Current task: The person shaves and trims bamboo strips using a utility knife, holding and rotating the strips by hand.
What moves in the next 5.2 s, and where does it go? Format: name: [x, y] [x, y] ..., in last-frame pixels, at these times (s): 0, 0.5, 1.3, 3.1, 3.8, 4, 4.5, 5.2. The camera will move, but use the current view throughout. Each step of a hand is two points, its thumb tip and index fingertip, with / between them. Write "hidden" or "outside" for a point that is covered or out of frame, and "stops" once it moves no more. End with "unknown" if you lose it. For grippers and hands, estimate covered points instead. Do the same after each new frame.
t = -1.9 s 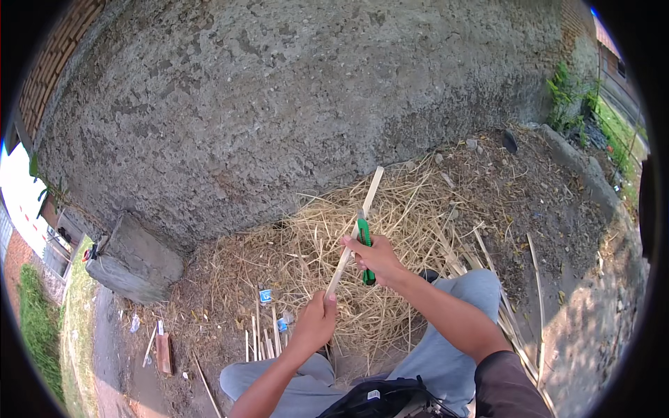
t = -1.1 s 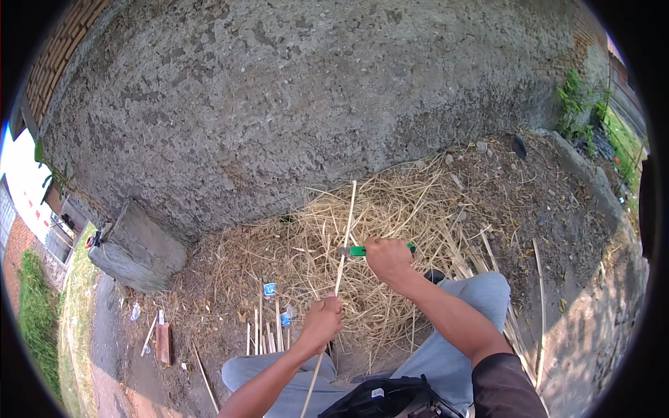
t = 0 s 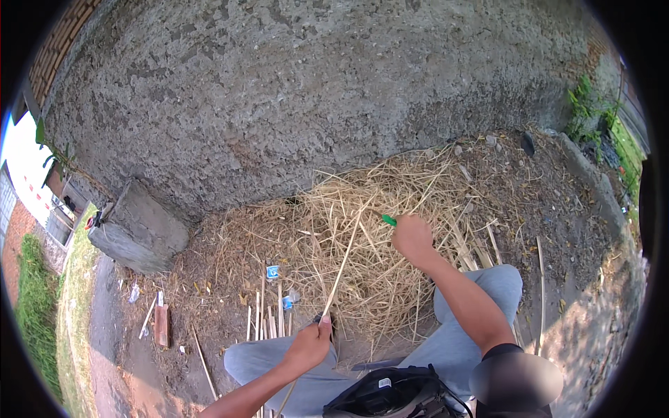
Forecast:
long flat bamboo strip: [325, 316] [342, 317] [312, 324] [335, 306] [336, 326] [328, 325] [327, 329] [320, 349]
green utility knife: [401, 226] [393, 246] [364, 270] [374, 270] [404, 224] [390, 229] [391, 239] [389, 242]
left hand: [331, 320]/[324, 342] [346, 319]/[338, 329] [314, 331]/[307, 340] [330, 317]/[333, 331] [330, 336]/[329, 351] [324, 334]/[324, 344] [322, 343]/[320, 354] [313, 360]/[313, 364]
right hand: [399, 229]/[402, 230] [391, 249]/[393, 249] [363, 272]/[362, 269] [370, 272]/[372, 268] [401, 226]/[403, 227] [381, 237]/[386, 242] [391, 236]/[393, 237] [387, 243]/[389, 243]

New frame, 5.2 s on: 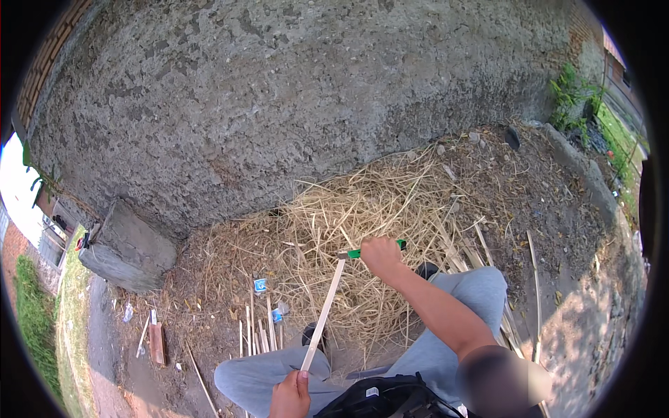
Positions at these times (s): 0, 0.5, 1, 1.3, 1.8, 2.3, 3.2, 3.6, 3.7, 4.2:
long flat bamboo strip: [307, 364] [253, 364] [295, 312] [305, 292] [310, 272] [326, 247] [318, 243] [328, 228] stops
green utility knife: [372, 250] [383, 242] [369, 247] [381, 236] [390, 224] [438, 190] [431, 196] [456, 186] [463, 185] [470, 182]
left hand: [301, 375]/[302, 378] [254, 381]/[256, 387] [289, 328]/[305, 336] [304, 306]/[308, 302] [303, 291]/[294, 280] [268, 277]/[234, 252] [281, 271]/[266, 262] [270, 273]/[238, 257] [252, 270]/[242, 265] [243, 273]/[241, 266]
right hand: [370, 251]/[372, 251] [377, 249]/[383, 246] [339, 248]/[345, 251] [352, 232]/[350, 237] [363, 215]/[361, 219] [421, 169]/[423, 178] [415, 170]/[415, 176] [446, 155]/[444, 164] [454, 153]/[452, 161] [461, 153]/[458, 159]

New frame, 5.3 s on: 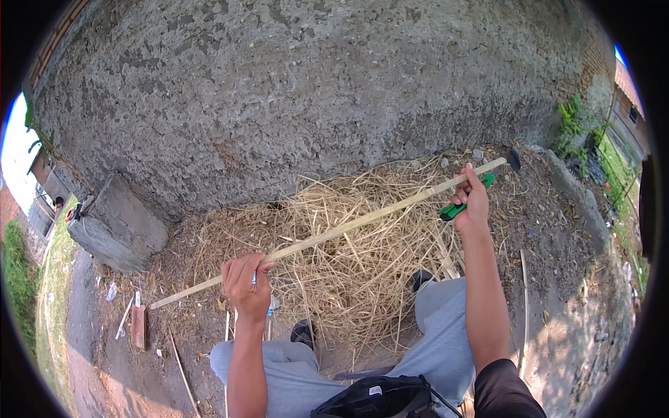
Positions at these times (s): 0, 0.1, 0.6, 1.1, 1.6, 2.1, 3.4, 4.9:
long flat bamboo strip: [334, 232] [335, 234] [336, 233] [331, 239] [328, 256] [373, 229] [323, 271] [337, 337]
green utility knife: [468, 196] [468, 196] [467, 197] [466, 197] [368, 262] [387, 239] [344, 285] [420, 221]
left hand: [264, 263]/[261, 259] [267, 264]/[264, 260] [265, 262]/[260, 261] [272, 264]/[266, 262] [321, 265]/[319, 258] [324, 280]/[301, 261] [314, 291]/[319, 305] [285, 396]/[285, 408]
right hand: [469, 165]/[463, 170] [471, 166]/[464, 170] [468, 167]/[459, 171] [468, 165]/[457, 170] [344, 251]/[339, 255] [366, 231]/[359, 239] [339, 290]/[340, 283] [414, 217]/[417, 218]

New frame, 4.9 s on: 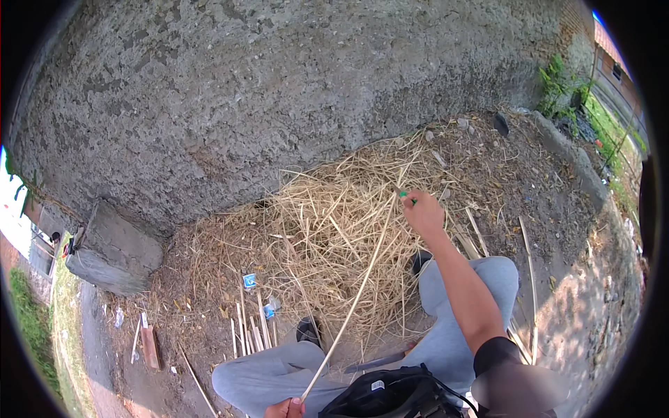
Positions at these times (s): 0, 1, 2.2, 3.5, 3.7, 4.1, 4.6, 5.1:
long flat bamboo strip: [340, 334] [326, 270] [333, 284] [330, 304] [329, 291] [328, 281] [327, 294] [328, 298]
green utility knife: [412, 202] [348, 301] [363, 246] [400, 211] [390, 211] [377, 225] [359, 261] [352, 270]
left hand: [294, 401]/[297, 412] [315, 313]/[322, 333] [322, 348]/[319, 354] [272, 378]/[258, 361] [318, 304]/[321, 295] [322, 290]/[330, 310] [324, 297]/[336, 308] [322, 300]/[329, 318]
right hand: [405, 199]/[409, 199] [339, 306]/[344, 299] [352, 254]/[354, 246] [382, 197]/[377, 197] [376, 201]/[369, 194] [362, 223]/[358, 218] [350, 262]/[348, 249] [347, 272]/[341, 260]

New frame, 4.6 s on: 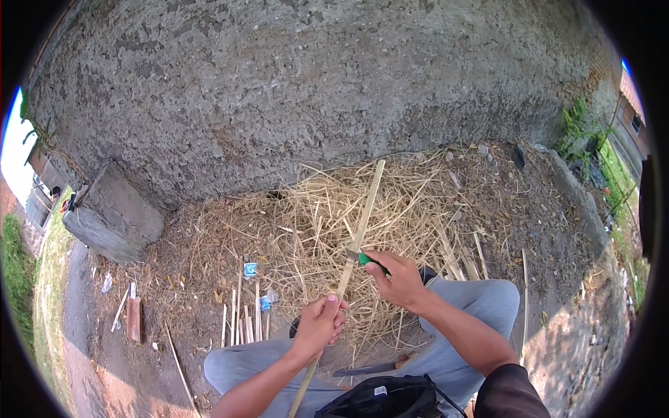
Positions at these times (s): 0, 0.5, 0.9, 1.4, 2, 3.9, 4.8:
long flat bamboo strip: [340, 295] [339, 298] [340, 299] [345, 300] [346, 300] [387, 169] [373, 285]
green utility knife: [376, 265] [369, 274] [377, 262] [394, 261] [385, 255] [395, 265] [401, 299]
left hand: [337, 297]/[346, 309] [333, 300]/[338, 319] [333, 298]/[334, 322] [347, 310]/[352, 316] [344, 309]/[353, 311] [360, 291]/[368, 304] [354, 368]/[362, 385]
right hand: [368, 266]/[367, 252] [364, 275]/[359, 262] [375, 260]/[366, 267] [385, 244]/[375, 258] [381, 251]/[379, 264] [372, 263]/[377, 267] [381, 315]/[384, 302]

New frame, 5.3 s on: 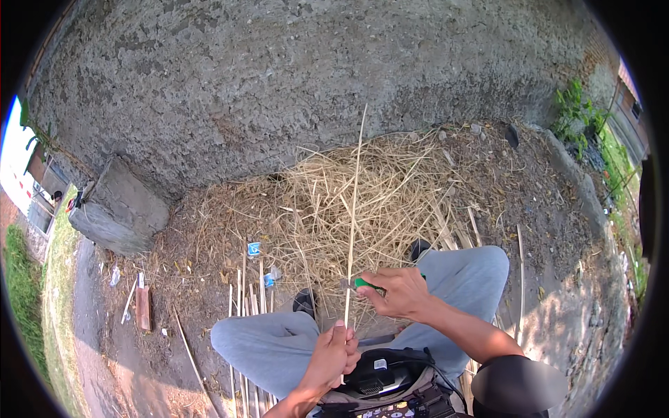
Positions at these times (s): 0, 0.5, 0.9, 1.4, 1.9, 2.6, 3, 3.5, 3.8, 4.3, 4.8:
long flat bamboo strip: [352, 238] [349, 209] [363, 208] [346, 208] [332, 220] [327, 201] [347, 180] [361, 177] [377, 220] [342, 235] [375, 202]
green utility knife: [376, 284] [407, 228] [379, 269] [368, 288] [366, 233] [368, 272] [362, 268] [375, 218] [411, 173] [439, 177] [435, 170]
left hand: [343, 322]/[350, 339] [332, 312]/[346, 331] [341, 308]/[351, 310] [339, 308]/[350, 317] [335, 319]/[344, 332] [315, 316]/[331, 325] [325, 315]/[338, 325] [318, 332]/[326, 344] [301, 367]/[308, 379] [258, 381]/[265, 391] [225, 330]/[229, 334]
right hand: [362, 291]/[365, 279] [395, 223]/[395, 220] [368, 271]/[366, 260] [359, 294]/[358, 281] [360, 226]/[366, 221] [356, 276]/[354, 262] [351, 274]/[349, 258] [364, 220]/[366, 206] [400, 170]/[400, 166] [437, 149]/[426, 162] [431, 143]/[419, 149]

